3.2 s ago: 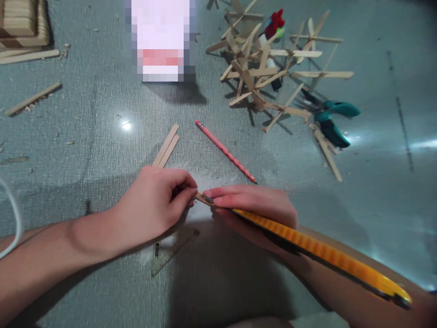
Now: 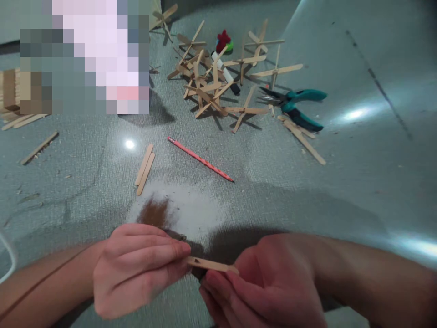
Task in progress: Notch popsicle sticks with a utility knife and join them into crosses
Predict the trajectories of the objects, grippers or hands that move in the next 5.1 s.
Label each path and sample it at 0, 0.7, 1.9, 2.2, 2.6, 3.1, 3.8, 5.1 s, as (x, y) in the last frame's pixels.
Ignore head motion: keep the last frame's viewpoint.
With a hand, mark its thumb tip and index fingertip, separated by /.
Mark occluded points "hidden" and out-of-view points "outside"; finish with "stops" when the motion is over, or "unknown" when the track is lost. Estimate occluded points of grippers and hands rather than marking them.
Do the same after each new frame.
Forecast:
yellow utility knife: (199, 272) (197, 267) (195, 259) (195, 257) (197, 250) (273, 278) (277, 262) (266, 260)
wooden popsicle stick: (203, 263) (199, 256) (183, 223) (184, 223) (185, 213) (188, 213) (188, 214) (184, 213)
right hand: (220, 299)/(209, 304) (216, 295)/(206, 284) unknown

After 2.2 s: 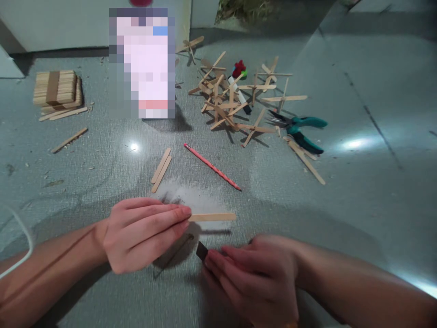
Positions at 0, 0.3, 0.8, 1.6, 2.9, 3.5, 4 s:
yellow utility knife: (204, 253) (206, 248) (282, 269) (288, 254) (277, 253) (272, 247) (290, 261)
left hand: (174, 234)/(183, 231) (184, 211)/(190, 209) (193, 211)/(193, 214) stops
right hand: (216, 289)/(207, 293) (217, 285)/(213, 293) (225, 237)/(218, 240) (220, 229)/(216, 230) (218, 229)/(209, 231) (212, 228)/(207, 228) (220, 232)/(208, 235)

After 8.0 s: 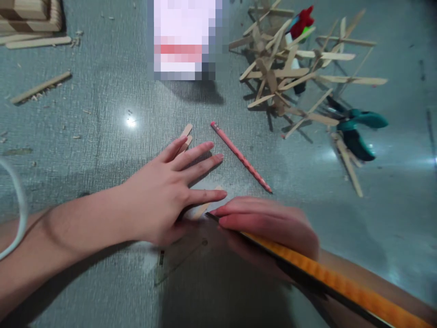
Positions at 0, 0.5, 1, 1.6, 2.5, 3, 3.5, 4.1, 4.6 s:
yellow utility knife: (318, 272) (302, 267) (292, 273) (281, 279) (284, 279) (304, 277) (289, 279) (285, 281) (285, 280)
left hand: (192, 223)/(227, 197) (195, 221)/(226, 197) (195, 221)/(226, 197) (199, 220)/(225, 197) (199, 221)/(225, 197) (201, 221)/(223, 197) (199, 220)/(225, 197) stops
right hand: (224, 229)/(218, 233) (219, 228)/(207, 228) unknown

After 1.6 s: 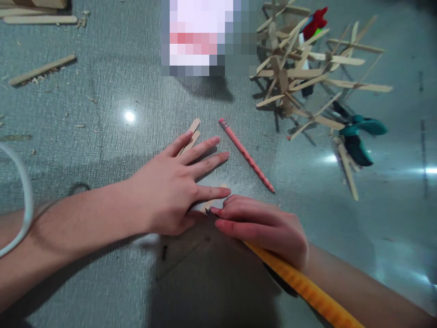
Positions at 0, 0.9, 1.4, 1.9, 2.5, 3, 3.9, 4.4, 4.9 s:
yellow utility knife: (290, 276) (293, 276) (313, 275) (299, 275) (294, 277) (294, 277) (295, 281) stops

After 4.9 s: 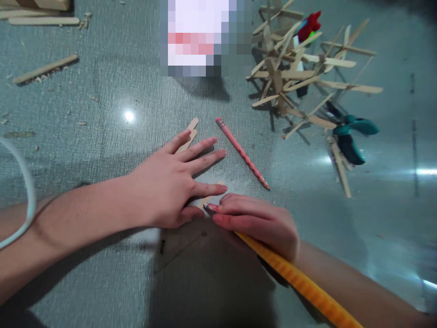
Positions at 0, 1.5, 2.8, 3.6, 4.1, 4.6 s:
yellow utility knife: (287, 271) (361, 262) (321, 273) (314, 273) (304, 276) (306, 280)
wooden popsicle stick: (202, 202) (211, 205) (206, 209) stops
left hand: (201, 212)/(226, 191) (206, 199)/(204, 209) (194, 196)/(200, 210) (200, 196)/(192, 210) (198, 197)/(199, 209) (200, 197)/(201, 208)
right hand: (218, 224)/(209, 227) (249, 216)/(250, 214) (221, 225)/(220, 228) (224, 229)/(218, 228) (226, 230)/(215, 229) (226, 232)/(218, 232)

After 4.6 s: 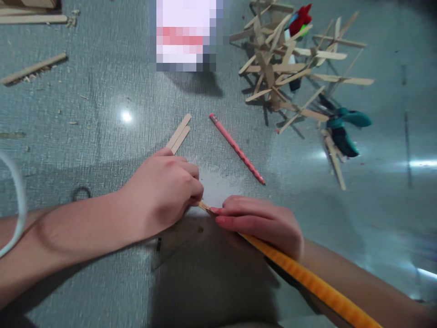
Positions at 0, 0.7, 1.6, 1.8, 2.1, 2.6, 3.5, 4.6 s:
yellow utility knife: (297, 271) (300, 268) (299, 267) (299, 270) (309, 268) (295, 273) (303, 269) (293, 272)

